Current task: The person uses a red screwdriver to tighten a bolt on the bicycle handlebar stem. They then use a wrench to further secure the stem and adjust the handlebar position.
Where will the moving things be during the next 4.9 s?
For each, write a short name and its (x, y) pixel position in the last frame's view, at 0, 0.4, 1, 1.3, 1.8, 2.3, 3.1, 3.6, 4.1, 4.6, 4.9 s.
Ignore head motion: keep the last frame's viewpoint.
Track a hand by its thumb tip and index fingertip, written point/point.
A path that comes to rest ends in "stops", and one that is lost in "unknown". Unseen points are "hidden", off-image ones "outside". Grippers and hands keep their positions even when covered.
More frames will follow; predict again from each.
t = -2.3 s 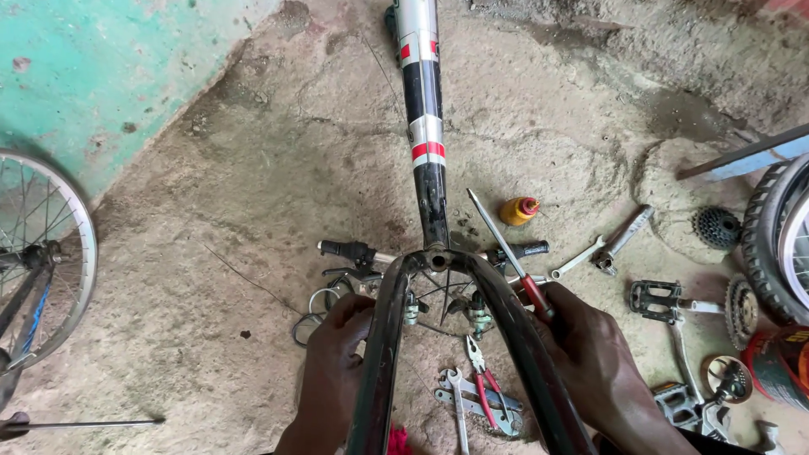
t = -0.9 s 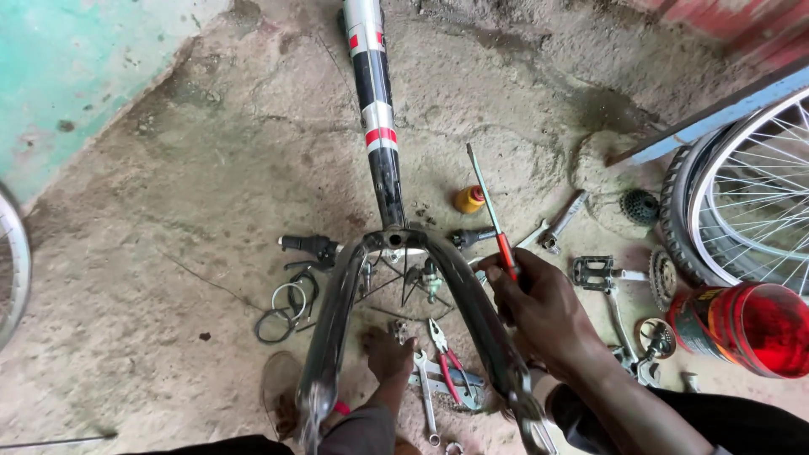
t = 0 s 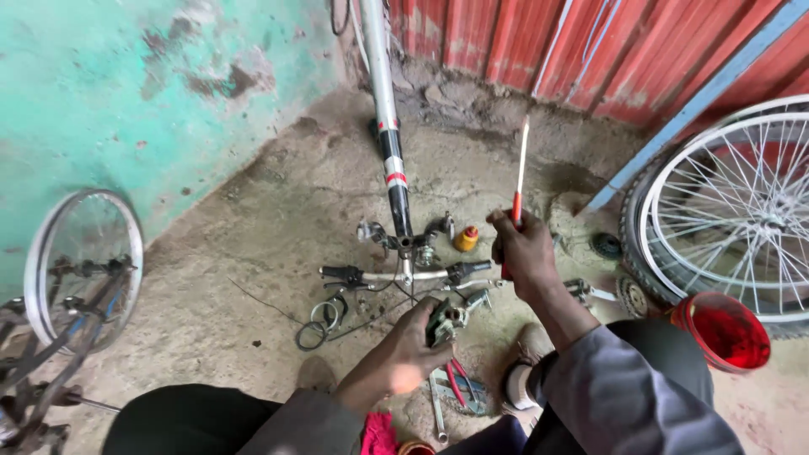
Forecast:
red-handled screwdriver: (518, 197) (530, 286) (524, 288) (526, 286) (514, 285) (498, 284) (454, 312) (439, 311) (438, 312) (446, 303) (441, 304)
silver brake arm with black pad: (445, 324) (422, 311) (430, 308) (431, 307) (433, 311) (436, 315) (367, 311) (372, 309) (373, 309) (356, 313) (371, 307)
left hand: (457, 351)/(429, 303) (429, 330)/(433, 304) (435, 320)/(433, 301) (438, 323)/(431, 302) (440, 327)/(437, 307) (443, 326)/(429, 309) (363, 291)/(363, 281) (366, 290)/(370, 284) (364, 288)/(365, 282) (353, 282)/(349, 284) (359, 287)/(369, 288)
right hand: (497, 215)/(491, 222) (489, 310)/(481, 299) (472, 318)/(471, 299) (472, 316)/(472, 300) (464, 319)/(466, 302) (458, 322)/(460, 316) (491, 344)/(476, 314) (481, 342)/(463, 313) (479, 342)/(460, 314) (486, 331)/(471, 306) (482, 334)/(466, 306)

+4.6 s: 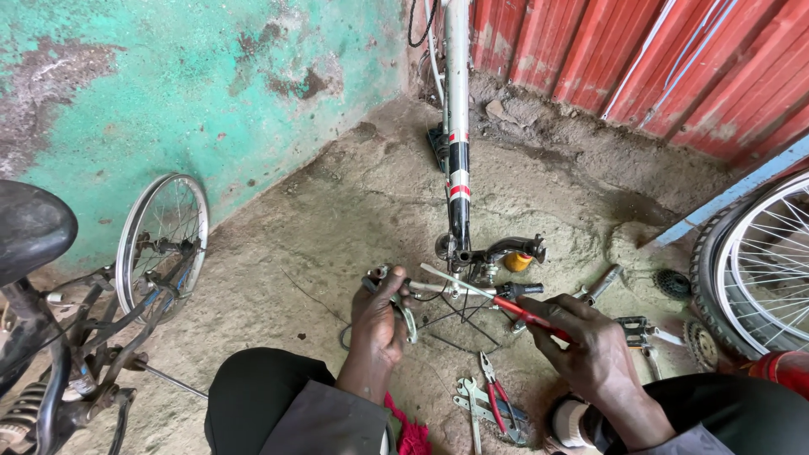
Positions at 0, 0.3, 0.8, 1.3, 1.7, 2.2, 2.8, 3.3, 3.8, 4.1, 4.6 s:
red-handled screwdriver: (494, 300) (490, 300) (486, 300) (478, 303) (471, 309) (480, 305) stops
silver brake arm with black pad: (399, 303) (416, 298) (415, 296) (411, 294) (404, 290) (401, 290) (393, 289) (390, 292) stops
left hand: (396, 272)/(392, 274) (404, 278)/(414, 279) (407, 276)/(414, 264) (410, 275)/(404, 251) (410, 275)/(400, 245) (398, 271)/(394, 244) (404, 281)/(400, 254) stops
right hand: (536, 332)/(522, 304) (532, 334)/(517, 304) (531, 335)/(517, 310) (519, 338)/(505, 309) (503, 349)/(497, 319) (509, 347)/(502, 321) (512, 349)/(504, 316) (519, 351)/(509, 320) stops

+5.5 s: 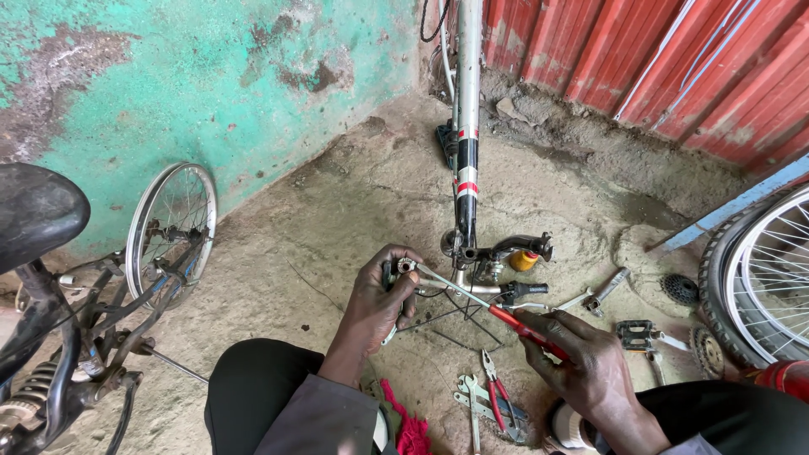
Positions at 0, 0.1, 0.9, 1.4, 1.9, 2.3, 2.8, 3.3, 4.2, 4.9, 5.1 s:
red-handled screwdriver: (489, 307) (489, 308) (479, 323) (487, 316) (547, 304) (524, 284) (518, 293) (512, 305) (529, 295) (504, 329) (533, 305)
silver brake arm with black pad: (401, 286) (400, 278) (396, 277) (400, 272) (448, 314) (467, 346) (467, 343) (472, 324) (475, 307) (467, 299) (475, 311)
left hand: (418, 281)/(419, 262) (423, 280)/(418, 262) (418, 288)/(418, 269) (422, 276)/(419, 261) (460, 316)/(460, 282) (482, 345)/(486, 313) (473, 327)/(474, 316) (460, 306)/(447, 295) (470, 311)/(456, 294) (456, 304)/(454, 294) (468, 313)/(466, 298)
right hand: (531, 349)/(519, 316) (526, 350)/(519, 321) (509, 361)/(500, 342) (518, 357)/(508, 335) (516, 334)/(512, 321) (497, 344)/(492, 317) (496, 341)/(496, 316) (464, 371)/(492, 337) (484, 346)/(500, 338) (479, 350)/(481, 341) (505, 323)/(504, 314)

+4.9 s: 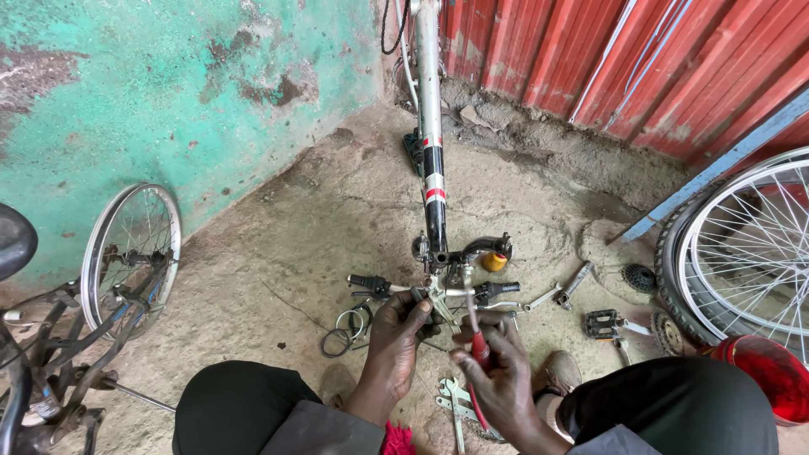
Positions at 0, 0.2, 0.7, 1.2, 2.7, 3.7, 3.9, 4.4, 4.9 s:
red-handled screwdriver: (477, 331) (502, 305) (499, 298) (503, 295) (475, 312) (477, 315) (488, 310) (452, 331) (476, 341)
silver brake arm with black pad: (440, 305) (448, 316) (458, 326) (459, 322) (438, 302) (435, 317) (441, 321) (441, 319) (407, 305)
left hand: (429, 310)/(426, 300) (441, 318)/(439, 303) (458, 332)/(448, 321) (456, 334)/(445, 316) (414, 322)/(417, 327) (452, 334)/(433, 306) (458, 339)/(435, 305) (450, 334)/(439, 313) (409, 307)/(408, 299)
right hand: (454, 353)/(455, 344) (477, 325)/(476, 317) (475, 333)/(476, 324) (470, 337)/(474, 314) (450, 347)/(456, 341) (449, 339)/(451, 319) (461, 334)/(458, 322) (479, 325)/(465, 308) (482, 340)/(464, 315)

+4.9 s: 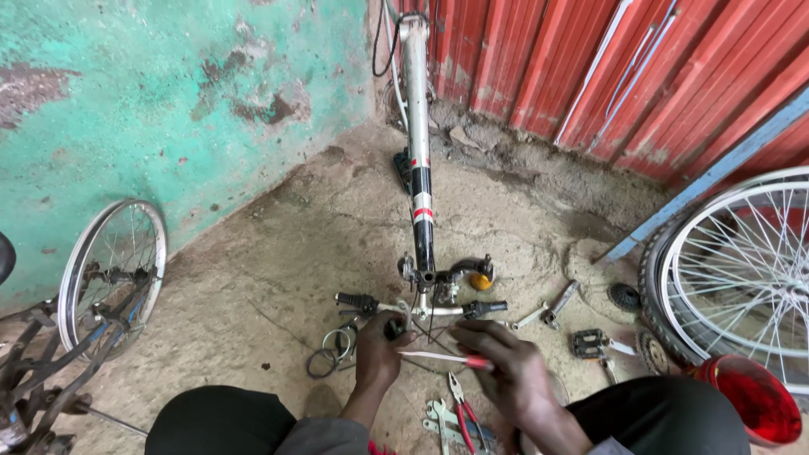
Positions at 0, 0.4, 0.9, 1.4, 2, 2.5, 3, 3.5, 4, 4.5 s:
red-handled screwdriver: (464, 360) (644, 275) (624, 282) (466, 323) (455, 323) (480, 329) (592, 281) (583, 281) stops
silver brake arm with black pad: (398, 322) (396, 299) (392, 303) (426, 330) (440, 345) (412, 337) (402, 315) (406, 310) (409, 304) (406, 292)
left hand: (400, 325)/(398, 316) (417, 308)/(387, 300) (411, 314)/(405, 307) (440, 340)/(443, 326) (452, 360)/(450, 335) (427, 341)/(421, 329) (415, 317)/(406, 309) (419, 317)/(413, 299) (420, 311)/(415, 306) (419, 309)/(409, 300)
right hand: (470, 360)/(452, 334) (594, 283)/(591, 277) (575, 291)/(574, 281) (453, 346)/(461, 331) (452, 356)/(456, 333) (467, 339)/(478, 322) (558, 294)/(551, 291) (549, 298)/(541, 294) stops

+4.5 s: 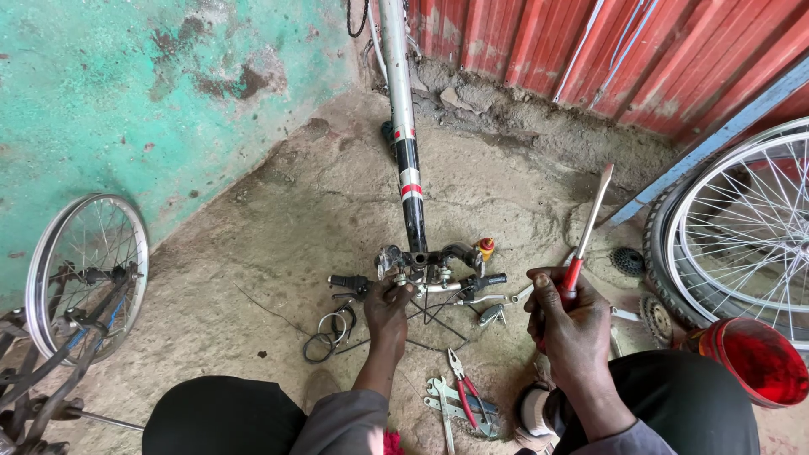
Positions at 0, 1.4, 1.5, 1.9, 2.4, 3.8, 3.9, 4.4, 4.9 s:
red-handled screwdriver: (578, 258) (565, 265) (565, 265) (556, 258) (548, 259) (492, 282) (491, 280) (484, 271) (484, 274)
silver brake arm with black pad: (394, 272) (387, 267) (388, 267) (391, 264) (394, 262) (445, 286) (444, 285) (447, 278) (451, 279)
left hand: (409, 288)/(399, 279) (403, 281)/(389, 275) (410, 280)/(395, 271) (408, 274)/(398, 278) (405, 274)/(403, 277) (428, 310)/(426, 293) (425, 312)/(424, 288) (454, 287)/(444, 281) (450, 282)/(448, 279)
right hand: (540, 281)/(532, 274) (531, 288)/(522, 284) (531, 286)/(523, 284) (525, 280)/(517, 279) (516, 282)/(509, 282) (477, 289)/(466, 279) (476, 291)/(467, 279) (468, 285)/(459, 274) (468, 287)/(463, 277)

